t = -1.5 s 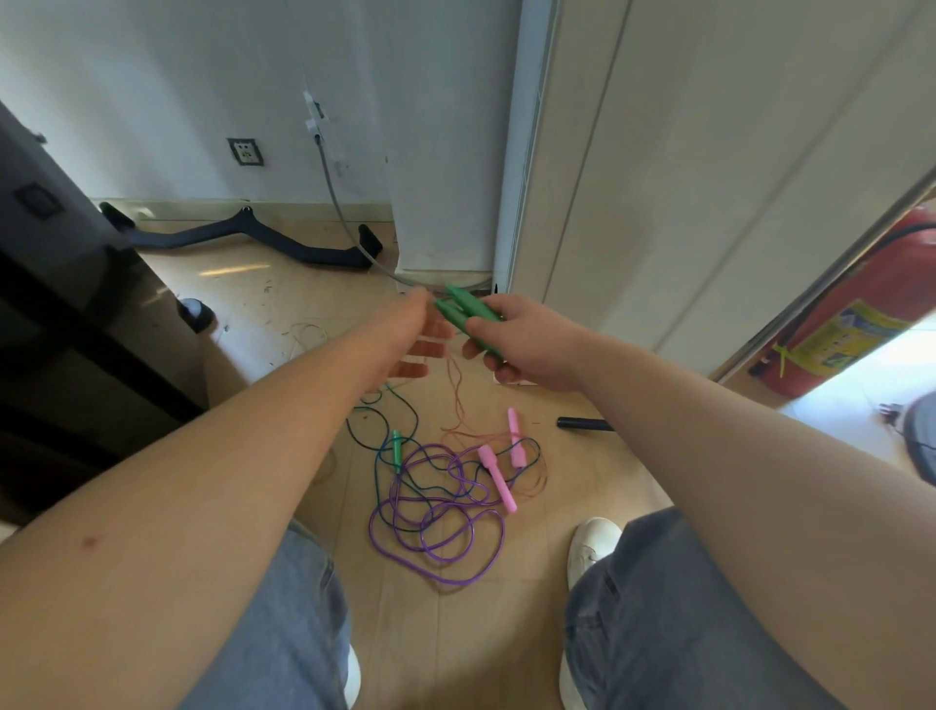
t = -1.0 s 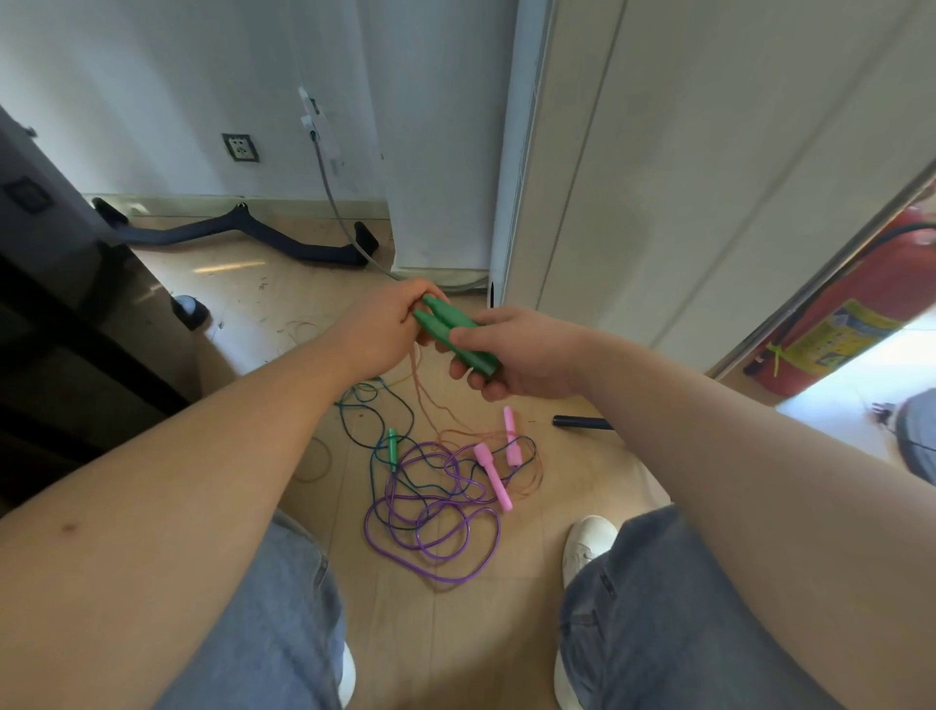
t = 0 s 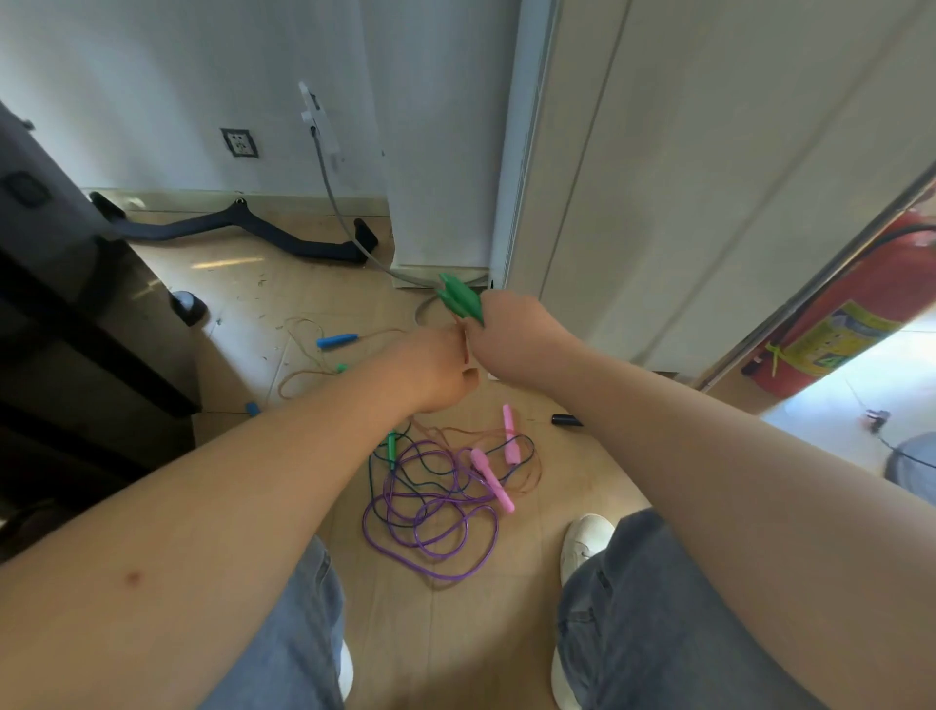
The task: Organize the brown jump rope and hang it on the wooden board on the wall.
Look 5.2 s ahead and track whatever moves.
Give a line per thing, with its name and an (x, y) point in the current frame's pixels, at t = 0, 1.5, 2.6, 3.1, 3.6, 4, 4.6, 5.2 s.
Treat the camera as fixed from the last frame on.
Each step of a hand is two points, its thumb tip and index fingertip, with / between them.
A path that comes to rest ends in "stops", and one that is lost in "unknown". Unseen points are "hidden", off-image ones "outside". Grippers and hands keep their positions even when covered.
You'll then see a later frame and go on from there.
brown jump rope with green handles: (462, 303) (428, 385) (430, 336) (492, 354) (453, 306) (491, 327) (464, 288) (444, 406)
left hand: (472, 362)/(457, 348) (457, 318)/(400, 351) (437, 318)/(421, 348) (490, 351)/(476, 376) (434, 311)/(424, 344) (484, 325)/(468, 358) (443, 300)/(441, 339) (483, 341)/(441, 369)
right hand: (472, 315)/(483, 327) (443, 392)/(454, 389) (430, 355)/(436, 358) (514, 364)/(504, 361) (457, 326)/(464, 330) (512, 347)/(505, 347) (459, 310)/(456, 327) (454, 415)/(455, 413)

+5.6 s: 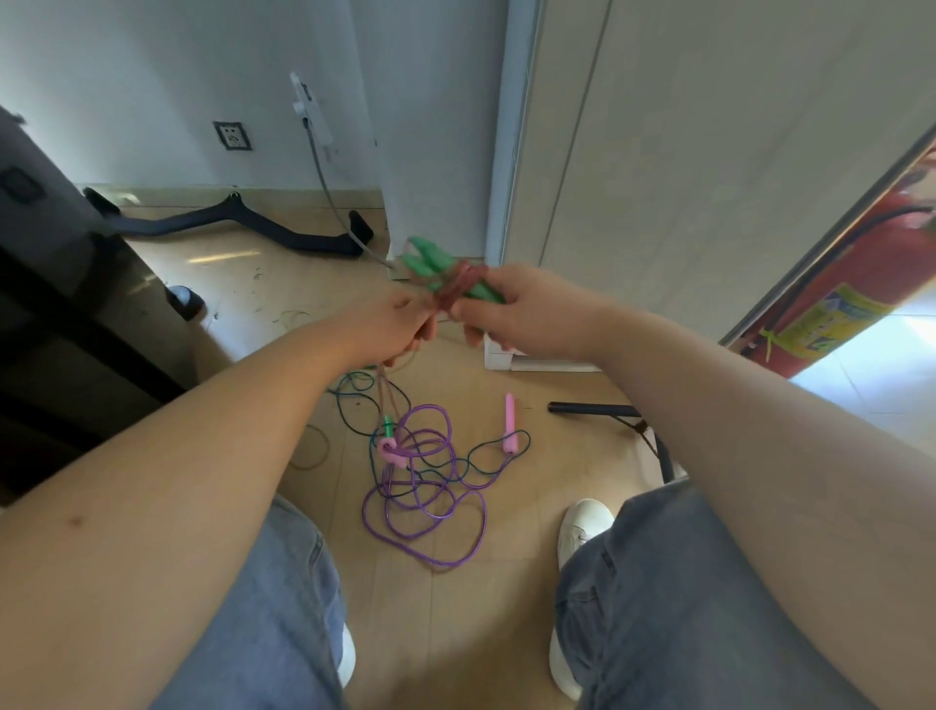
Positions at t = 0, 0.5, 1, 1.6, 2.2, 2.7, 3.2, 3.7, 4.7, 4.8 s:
brown jump rope with green handles: (458, 281) (471, 359) (426, 353) (477, 282) (487, 383) (496, 378) (493, 375) (470, 384) (500, 243) (502, 248)
purple jump rope with pink handles: (427, 487) (427, 487) (427, 487) (427, 487) (423, 471) (433, 468) (418, 477) (417, 479) (426, 442) (429, 443)
left hand: (444, 298)/(428, 340) (486, 333)/(459, 362) (445, 281)/(412, 333) (447, 320)/(441, 345) (471, 347)/(465, 369) (442, 375)/(447, 372) (453, 423)/(440, 386) (464, 364)/(460, 376) (455, 316)/(466, 331) (460, 329)/(472, 333)
right hand: (452, 304)/(455, 321) (471, 360)/(473, 359) (430, 370)/(432, 365) (493, 297)/(497, 305) (504, 398)/(508, 412) (515, 389)/(520, 418) (512, 383)/(520, 409) (489, 391)/(493, 423) (504, 255)/(480, 264) (508, 257)/(484, 267)

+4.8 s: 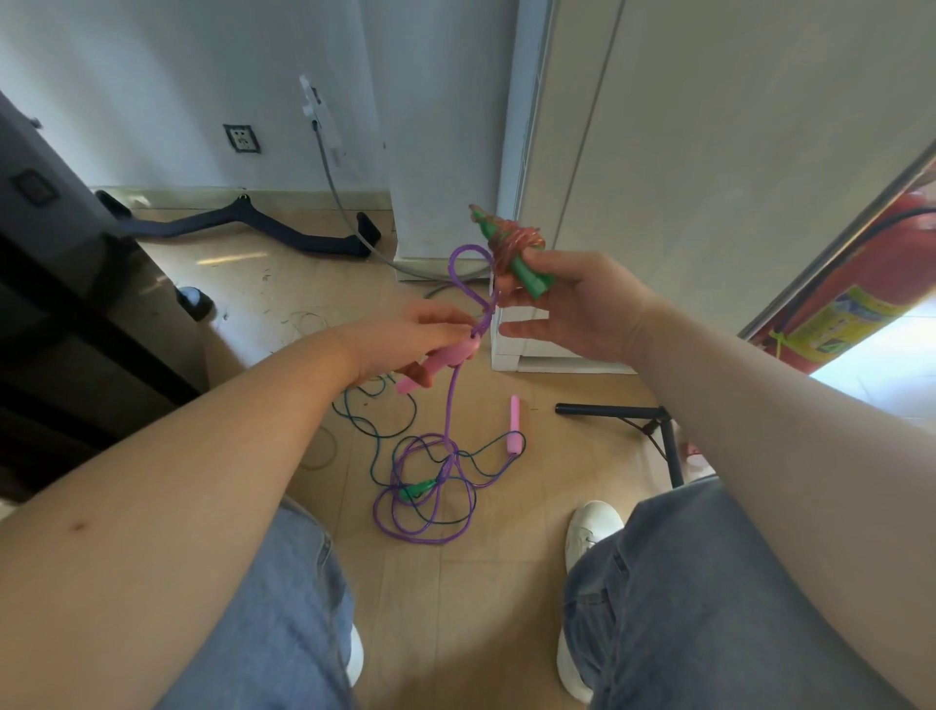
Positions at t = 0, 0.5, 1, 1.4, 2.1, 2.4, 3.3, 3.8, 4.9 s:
brown jump rope with green handles: (513, 250) (525, 256) (475, 282) (484, 282) (503, 277) (534, 264) (566, 238) (477, 315) (478, 336)
purple jump rope with pink handles: (442, 444) (447, 448) (443, 461) (438, 463) (435, 462) (438, 463) (443, 489) stops
left hand: (471, 331)/(482, 335) (436, 337)/(458, 353) (487, 321)/(477, 341) (485, 327)/(475, 346) (477, 321)/(465, 357) (479, 331)/(460, 361) (423, 274)/(428, 281) (474, 335)/(484, 254) (463, 256)/(505, 313)
right hand: (519, 259)/(495, 269) (523, 257)/(510, 265) (475, 290)/(462, 306) (479, 287)/(476, 296) (500, 277)/(500, 284) (530, 268)/(517, 275) (558, 247)/(542, 254) (483, 332)/(477, 338) (490, 344)/(488, 371)

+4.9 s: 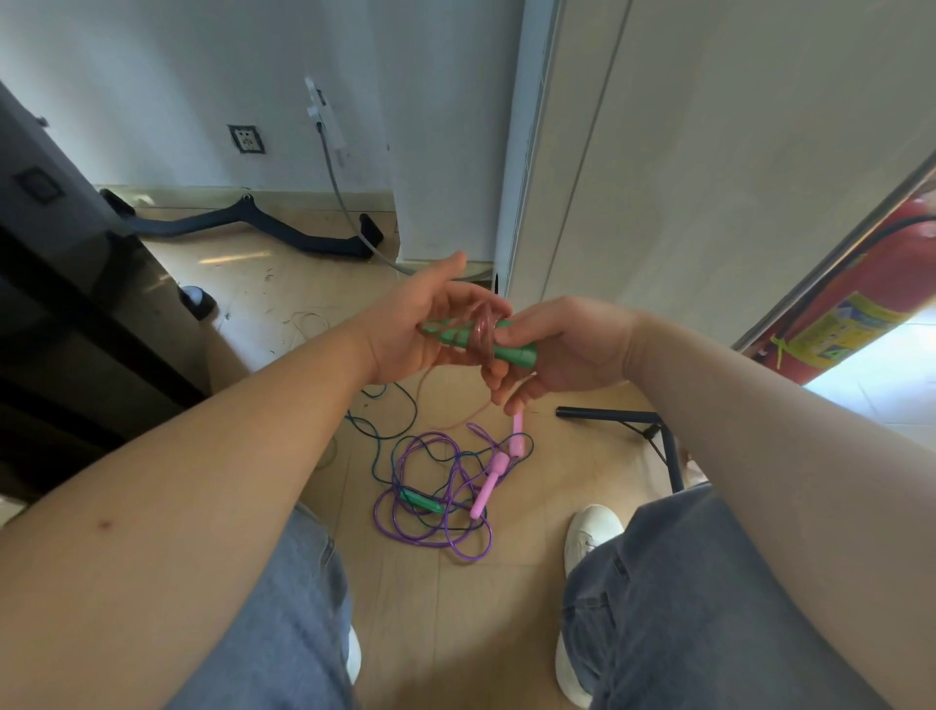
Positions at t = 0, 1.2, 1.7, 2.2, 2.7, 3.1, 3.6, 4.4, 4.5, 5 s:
brown jump rope with green handles: (481, 338) (473, 364) (526, 292) (455, 346) (477, 333) (484, 347) (478, 293) (492, 329) (491, 328) (493, 317)
left hand: (467, 258)/(508, 316) (480, 282)/(456, 337) (502, 320)/(464, 356) (448, 295)/(438, 337) (473, 296)/(464, 321) (469, 282)/(453, 318) (434, 276)/(456, 280) (476, 297)/(486, 274) (475, 292)/(474, 262) (478, 285)/(475, 258)
right hand: (493, 346)/(490, 374) (493, 383)/(494, 406) (531, 310)/(545, 328) (470, 355)/(477, 346) (478, 358)/(459, 288) (476, 377)/(458, 336) (456, 317)/(450, 261) (486, 289)/(473, 280) (489, 295)/(476, 281) (500, 280)/(503, 265)

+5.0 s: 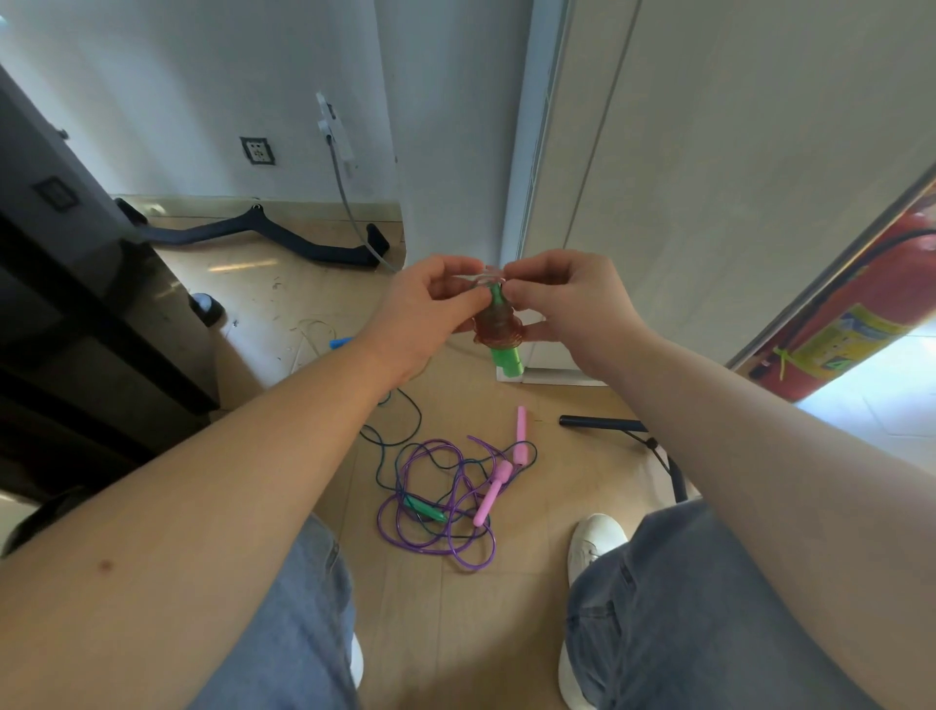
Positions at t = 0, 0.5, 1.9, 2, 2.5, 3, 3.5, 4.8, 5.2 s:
brown jump rope with green handles: (499, 325) (498, 328) (498, 334) (492, 329) (498, 348) (512, 349) (509, 315) (489, 352) (451, 319)
left hand: (485, 294)/(482, 268) (475, 298)/(485, 288) (482, 296)/(469, 270) (481, 288)/(461, 272) (488, 308)/(497, 288) (475, 283)/(478, 278) (484, 295)/(497, 277) (454, 295)/(466, 280) (411, 275)/(416, 265)
right hand: (506, 290)/(509, 275) (509, 288)/(496, 285) (503, 305)/(498, 300) (500, 302)/(498, 292) (511, 319)/(503, 308) (480, 336)/(474, 280) (499, 329)/(488, 317) (447, 295)/(439, 301) (421, 270)/(420, 269)

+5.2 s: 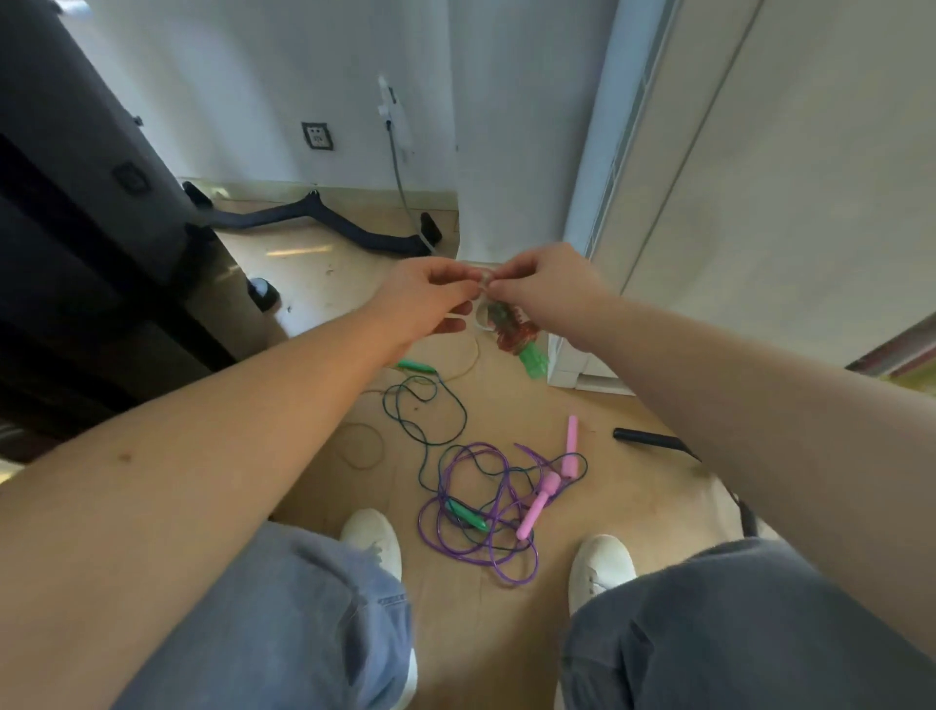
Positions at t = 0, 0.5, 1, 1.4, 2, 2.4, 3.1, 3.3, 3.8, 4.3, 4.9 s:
brown jump rope with green handles: (516, 332) (448, 204) outside hidden hidden outside outside outside outside outside outside
left hand: (476, 282)/(481, 271) (432, 196)/(437, 201) outside outside outside outside outside outside outside outside outside
right hand: (487, 278)/(486, 276) (437, 192)/(434, 190) outside outside outside outside outside outside outside outside outside

